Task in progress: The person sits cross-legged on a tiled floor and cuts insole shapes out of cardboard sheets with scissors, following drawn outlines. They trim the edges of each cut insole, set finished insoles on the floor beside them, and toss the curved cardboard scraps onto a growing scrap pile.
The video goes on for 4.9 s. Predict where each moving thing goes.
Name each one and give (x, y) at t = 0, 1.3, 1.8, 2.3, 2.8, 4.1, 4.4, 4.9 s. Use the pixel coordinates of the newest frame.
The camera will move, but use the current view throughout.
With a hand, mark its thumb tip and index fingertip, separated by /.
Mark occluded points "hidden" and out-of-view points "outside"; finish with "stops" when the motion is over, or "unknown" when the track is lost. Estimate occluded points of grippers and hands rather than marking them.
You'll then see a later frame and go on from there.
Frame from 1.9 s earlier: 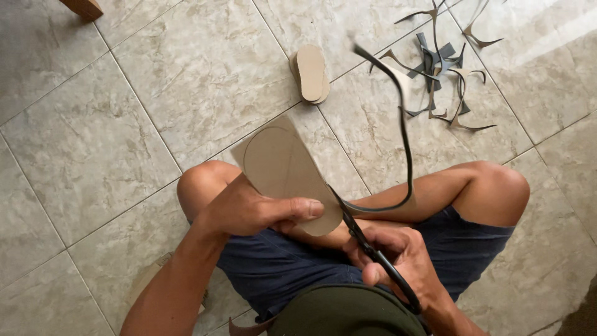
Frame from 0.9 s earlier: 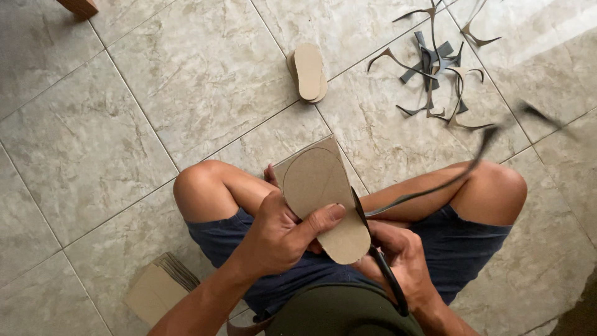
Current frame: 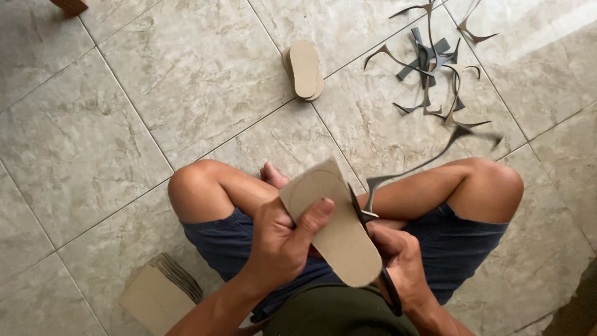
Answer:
black scissors: (369, 233) (364, 237) (365, 240) (363, 226) (368, 233) (361, 241) (363, 246) (406, 218)
tan insole with dark backing: (332, 224) (324, 255) (313, 260) (295, 213) (294, 216) (290, 216) (287, 211) (351, 218)
thin curved cardboard scrap: (438, 157) (424, 196) (410, 179) (345, 150) (367, 166) (360, 178) (354, 176) (310, 142)
left hand: (330, 206)/(339, 199) (329, 227)/(342, 229) (324, 235)/(325, 244) (321, 204)/(324, 195) (317, 207)/(323, 207) (314, 223)/(302, 232) (309, 223)/(301, 230) (345, 221)/(347, 184)
right hand: (351, 256)/(349, 244) (353, 261)/(349, 243) (354, 267)/(358, 258) (353, 252)/(341, 225) (365, 263)/(347, 234) (369, 283)/(353, 261) (366, 291)/(365, 270) (375, 243)/(370, 228)

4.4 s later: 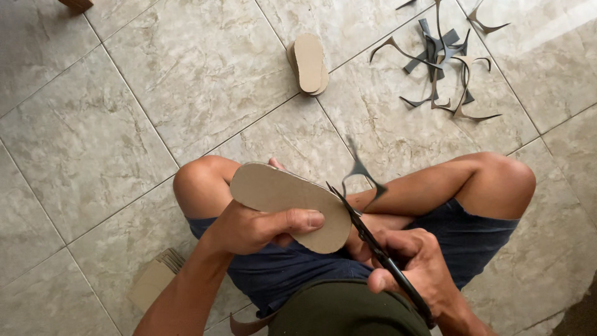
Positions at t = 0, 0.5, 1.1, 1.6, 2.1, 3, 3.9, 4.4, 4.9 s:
black scissors: (369, 241) (413, 212) (408, 199) (388, 205) (407, 200) (380, 194) (408, 182) (376, 162) (460, 195)
tan insole with dark backing: (292, 204) (356, 212) (345, 200) (331, 192) (358, 205) (359, 204) (357, 162) (312, 60) (312, 60)
thin curved cardboard scrap: (360, 170) (316, 135) (316, 135) (316, 135) (316, 135) (316, 135) (316, 135) (316, 135) (354, 164)
left hand: (314, 216)/(306, 223) (350, 215)/(353, 177) (336, 209)/(346, 194) (322, 203)/(329, 191) (332, 212)/(325, 183) (338, 193)/(342, 172) (314, 181)/(318, 164) (333, 177)/(332, 163) (349, 144)/(339, 140)
right hand: (372, 285)/(371, 265) (381, 237)/(376, 223) (383, 220)/(377, 211) (377, 224)/(368, 222) (384, 224)/(373, 226) (359, 232)/(351, 217) (382, 185)/(382, 180) (357, 168)/(359, 168) (437, 196)/(437, 193)

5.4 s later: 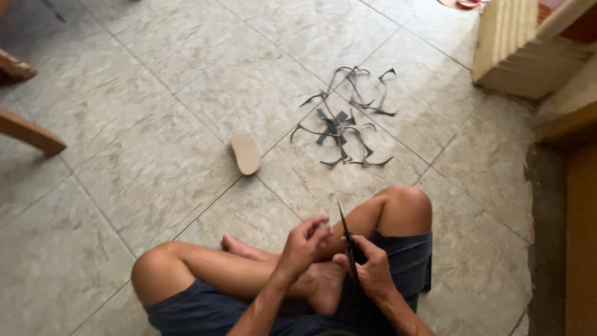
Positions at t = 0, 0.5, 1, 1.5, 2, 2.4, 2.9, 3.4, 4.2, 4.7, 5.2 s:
black scissors: (348, 240) (314, 281) (304, 320) (286, 291) (249, 233) (252, 265) (264, 263) (281, 270) (300, 254) (296, 259) (283, 253)
cardboard sheet with drawn insole outlines: outside outside outside outside outside outside outside (259, 276) (218, 198) (196, 205) (214, 202)
left hand: (326, 225)/(329, 218) (268, 279)/(281, 271) (201, 294)/(214, 281) outside outside outside outside (253, 260)/(216, 240) (231, 228)/(234, 227) (208, 232)/(212, 230) (222, 230)/(238, 233)
right hand: (335, 257)/(344, 240) (306, 304)/(311, 297) outside (283, 314)/(286, 301) (243, 246)/(257, 249) (244, 277)/(255, 275) (257, 278)/(266, 281) (272, 287)/(279, 275) (301, 266)/(301, 275) (297, 271)/(293, 278) (287, 273)/(278, 261)

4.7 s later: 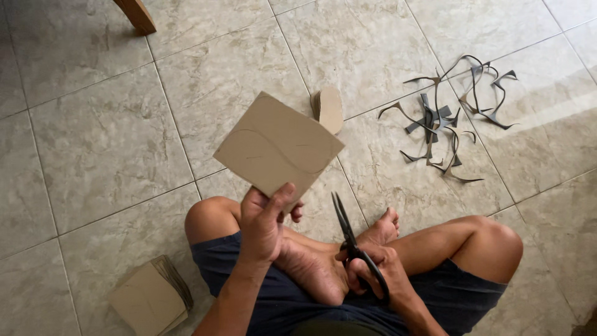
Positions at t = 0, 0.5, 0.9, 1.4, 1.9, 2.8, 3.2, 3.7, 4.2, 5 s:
black scissors: (352, 245) (350, 239) (348, 242) (349, 247) (356, 259) (367, 262) (367, 265) (367, 266) (371, 264) (375, 262)
cardboard sheet with drawn insole outlines: (278, 151) (300, 158) (317, 172) (316, 174) (328, 196) (345, 198) (343, 201) (342, 207) (343, 211) (351, 228)
left hand: (286, 186)/(288, 185) (308, 195)/(317, 201) (317, 210)/(323, 223) (320, 216)/(321, 233) (317, 225)/(319, 240) (335, 224)/(334, 246) (335, 227)/(332, 249) (330, 226)/(332, 243) (334, 228)/(337, 245) (336, 219)/(333, 240)
right hand: (352, 259)/(339, 260) (355, 264)/(336, 240) (352, 268)/(333, 239) (344, 277)/(340, 254) (346, 279)/(347, 270) (354, 277)/(355, 267) (354, 278)/(353, 270) (355, 279)/(356, 270) (354, 278)/(355, 272) (361, 276)/(361, 265)

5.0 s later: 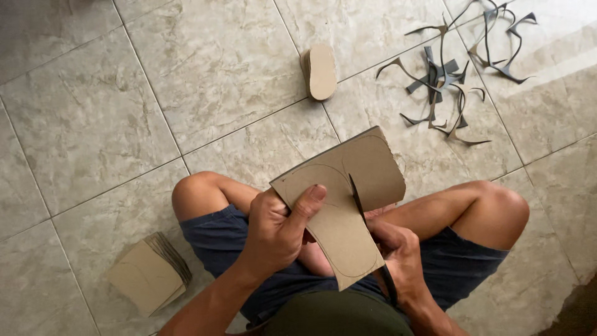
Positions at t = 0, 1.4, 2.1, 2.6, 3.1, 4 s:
black scissors: (368, 233) (362, 235) (357, 241) (352, 244) (355, 230) (359, 238)
cardboard sheet with drawn insole outlines: (336, 201) (327, 248) (312, 262) (290, 258) (289, 229) (287, 229)
left hand: (320, 191)/(318, 214) (326, 215)/(331, 223) (327, 227)/(333, 235) (321, 226)/(328, 239) (327, 228)/(334, 225) (321, 226)/(327, 236)
right hand: (353, 248)/(354, 236) (350, 257)/(350, 246) (348, 265)/(347, 242) (345, 276)/(345, 265) (349, 266)/(340, 236) (358, 271)/(344, 245)

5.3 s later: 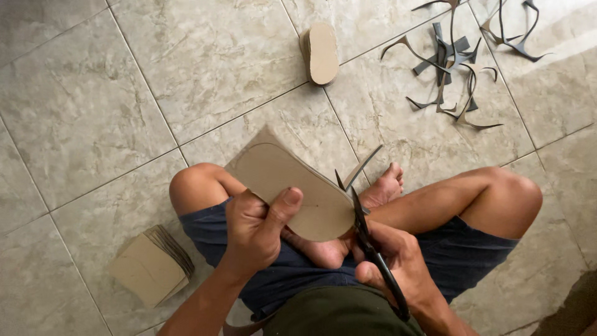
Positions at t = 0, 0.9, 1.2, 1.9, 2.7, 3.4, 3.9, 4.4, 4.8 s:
black scissors: (364, 233) (358, 243) (362, 244) (372, 241) (372, 242) (364, 242) (358, 244) (351, 243) (361, 226)
cardboard sheet with drawn insole outlines: (291, 187) (303, 201) (318, 212) (331, 224) (345, 253) (329, 267) (311, 270) (280, 255) (294, 220)
left hand: (295, 195)/(299, 207) (304, 205)/(304, 217) (317, 216)/(321, 223) (322, 209)/(329, 213) (335, 219)/(345, 216) (330, 229)/(337, 236) (325, 230)/(337, 233) (307, 208)/(321, 218) (320, 208)/(328, 214)
right hand: (363, 270)/(349, 242) (349, 285)/(354, 267) (350, 267)/(348, 248) (355, 269)/(360, 254) (348, 259)/(359, 255) (352, 264)/(351, 252) (347, 267)/(344, 251) (347, 273)/(343, 261) (352, 253)/(343, 229)

